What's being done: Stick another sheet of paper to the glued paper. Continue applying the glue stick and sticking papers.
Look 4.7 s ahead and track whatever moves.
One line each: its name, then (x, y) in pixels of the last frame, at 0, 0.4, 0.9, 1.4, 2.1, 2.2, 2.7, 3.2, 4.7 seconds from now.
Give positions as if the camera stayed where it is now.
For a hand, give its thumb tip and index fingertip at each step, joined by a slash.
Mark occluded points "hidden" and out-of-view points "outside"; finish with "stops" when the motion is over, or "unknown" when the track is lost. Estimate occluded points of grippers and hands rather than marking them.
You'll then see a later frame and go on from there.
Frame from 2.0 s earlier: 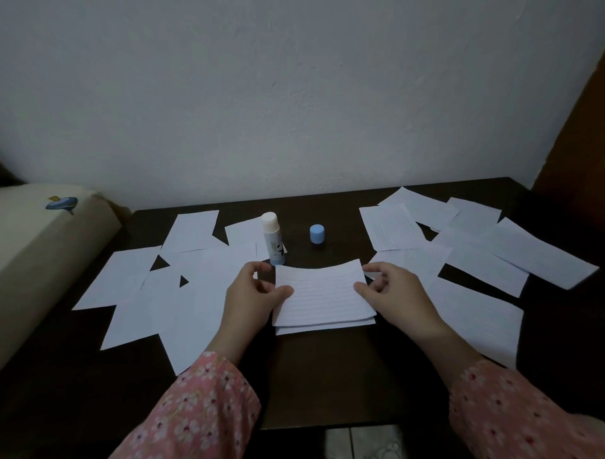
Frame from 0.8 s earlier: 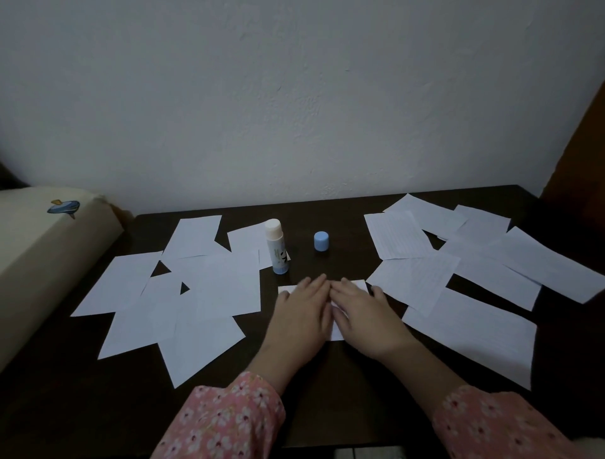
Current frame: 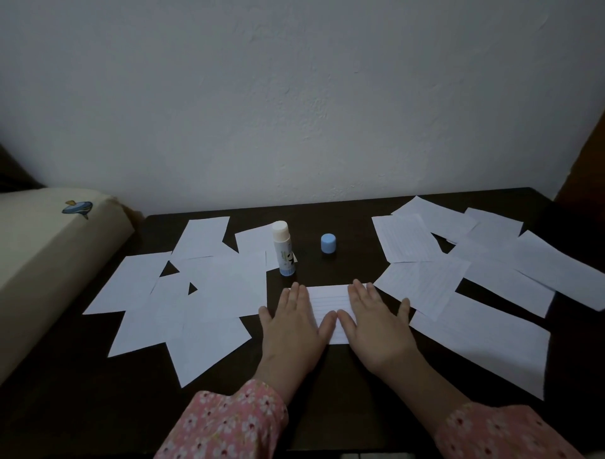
glue stick: (284, 249) (284, 249) (284, 249) (284, 249) (284, 249) (284, 249) (284, 249) (284, 249) (346, 248)
plain white paper sheet: (233, 286) (233, 286) (233, 286) (233, 286) (233, 286) (233, 286) (233, 286) (228, 277) (317, 270)
left hand: (334, 307)/(303, 278) (333, 309)/(313, 273) (322, 333)/(314, 290) (306, 318)/(311, 295) (308, 340)/(304, 304) (307, 343)/(304, 303) (249, 285)/(210, 278) (254, 290)/(211, 283) (302, 274)/(312, 260)
right hand: (340, 307)/(351, 278) (336, 311)/(342, 280) (347, 332)/(344, 290) (381, 318)/(354, 290) (334, 323)/(339, 293) (333, 333)/(340, 294) (296, 275)/(304, 251) (273, 256)/(287, 240) (336, 248)/(344, 232)

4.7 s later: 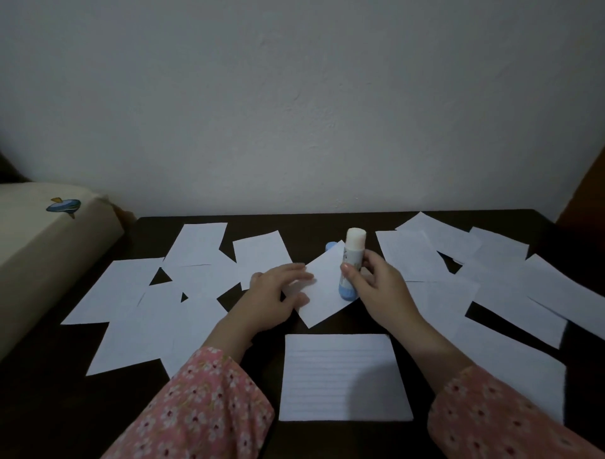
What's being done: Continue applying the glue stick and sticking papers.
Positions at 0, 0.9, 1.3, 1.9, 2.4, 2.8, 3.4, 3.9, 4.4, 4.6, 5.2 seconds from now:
glue stick: (353, 264) (350, 271) (343, 254) (339, 282) (361, 283) (351, 272) (361, 284) (328, 275) (294, 275) (280, 270) (290, 258)
plain white paper sheet: (321, 286) (318, 296) (336, 301) (336, 301) (336, 301) (298, 288) (333, 295) stops
left hand: (305, 290)/(315, 275) (297, 289)/(300, 275) (339, 275)/(333, 259) (335, 263)/(335, 258) (377, 285)/(370, 268) (366, 266)/(359, 256) (375, 287)/(373, 274) (343, 283)/(339, 267) (306, 281)/(303, 266) (292, 271)/(290, 263) (303, 254)/(283, 246)
right hand: (343, 265)/(351, 247) (340, 265)/(351, 257) (337, 258)/(336, 249) (364, 312)/(354, 285) (367, 310)/(357, 288) (368, 311)/(356, 294) (365, 311)/(356, 293) (364, 310)/(355, 289) (365, 308)/(356, 290) (364, 307)/(355, 289) (359, 307)/(356, 294)

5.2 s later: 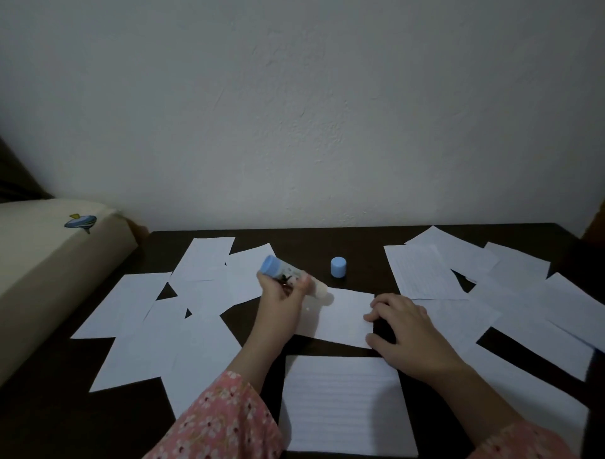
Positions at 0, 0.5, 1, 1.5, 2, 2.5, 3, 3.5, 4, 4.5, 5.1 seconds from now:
glue stick: (291, 276) (361, 261) (361, 269) (319, 264) (265, 255) (269, 286) (271, 290) (320, 296) (354, 303) (323, 304) (263, 283)
left hand: (304, 274)/(285, 264) (368, 271)/(360, 241) (367, 282)/(361, 245) (324, 275)/(321, 241) (275, 257)/(255, 240) (273, 280)/(275, 282) (276, 282)/(274, 283) (337, 302)/(321, 276) (363, 314)/(360, 281) (333, 320)/(327, 280) (269, 283)/(256, 263)
right hand: (362, 329)/(360, 314) (358, 326)/(361, 299) (359, 325)/(362, 299) (360, 325)/(362, 299) (359, 326)/(361, 300) (364, 314)/(354, 292) (360, 322)/(356, 304) (351, 326)/(348, 312) (364, 329)/(356, 322) (363, 328)/(352, 318) (361, 330)/(352, 317)

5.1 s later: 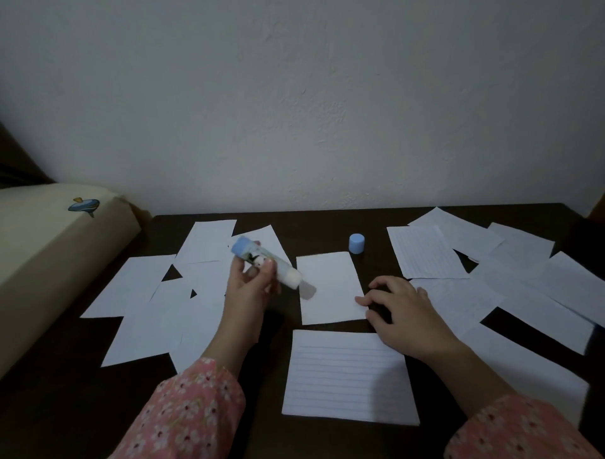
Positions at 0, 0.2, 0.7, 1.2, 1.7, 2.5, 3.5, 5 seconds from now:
glue stick: (267, 263) (271, 256) (359, 231) (359, 235) (322, 232) (268, 249) (271, 254) (271, 254)
plain white paper sheet: (330, 288) (334, 290) (337, 294) (337, 294) (337, 294) (337, 294) (344, 286) (377, 313)
lined paper sheet: (424, 252) (424, 252) (424, 252) (424, 252) (424, 252) (424, 252) (424, 248) (359, 264)
left hand: (272, 262)/(260, 243) (278, 252)/(258, 238) (367, 241)/(361, 215) (363, 247)/(363, 220) (326, 240)/(323, 215) (280, 257)/(269, 249) (338, 283)/(327, 271) (323, 263)/(313, 248)
right hand: (364, 308)/(355, 296) (352, 307)/(352, 300) (360, 291)/(363, 263) (359, 291)/(362, 263) (359, 291)/(363, 263) (360, 292)/(363, 264) (382, 269)/(386, 256) (394, 263)/(397, 245)

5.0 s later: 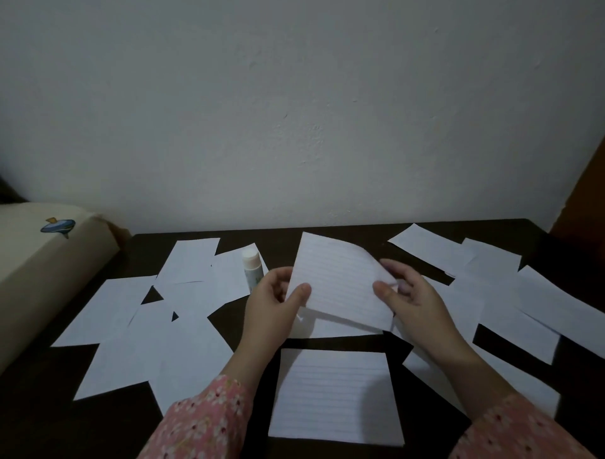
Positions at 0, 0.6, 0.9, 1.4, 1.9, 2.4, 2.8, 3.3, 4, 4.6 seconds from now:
lined paper sheet: (342, 282) (336, 301) (335, 294) (333, 306) (333, 310) stops
left hand: (307, 282)/(297, 267) (291, 293)/(288, 288) (295, 292)/(293, 298) (296, 299)/(298, 296) (297, 301)/(296, 294) (305, 291)/(304, 282) (328, 303)/(329, 280) (326, 303)/(313, 280) (327, 302)/(299, 278) (330, 322)/(322, 291)
right hand: (375, 281)/(378, 263) (374, 289)/(375, 278) (378, 281)/(378, 273) (371, 297)/(378, 289) (371, 299)/(377, 291) (361, 293)/(370, 268) (329, 306)/(324, 283) (333, 308)/(330, 279) (332, 307)/(342, 277) (336, 322)/(331, 293)

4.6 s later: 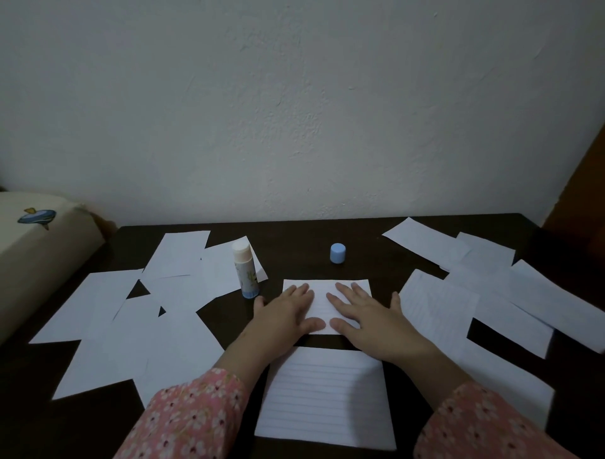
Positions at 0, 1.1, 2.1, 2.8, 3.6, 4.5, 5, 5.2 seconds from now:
glue stick: (246, 270) (246, 270) (265, 253) (264, 255) (264, 255) (269, 262) (285, 271) (300, 263)
lined paper sheet: (322, 305) (322, 305) (326, 298) (299, 371) (307, 368) stops
plain white paper sheet: (222, 267) (222, 267) (222, 267) (222, 267) (222, 267) (222, 267) (219, 262) (230, 248)
left hand: (323, 317)/(316, 285) (292, 319)/(304, 293) (279, 268)/(259, 249) (222, 341)/(207, 308) (223, 295)/(207, 283) (212, 282)/(213, 264) (215, 270)/(212, 281) (226, 259)/(224, 269)
right hand: (329, 316)/(325, 287) (364, 325)/(347, 286) (349, 286)/(358, 267) (311, 364)/(333, 309) (278, 285)/(290, 266) (262, 270)/(278, 247) (279, 279)/(294, 256) (293, 271)/(309, 248)

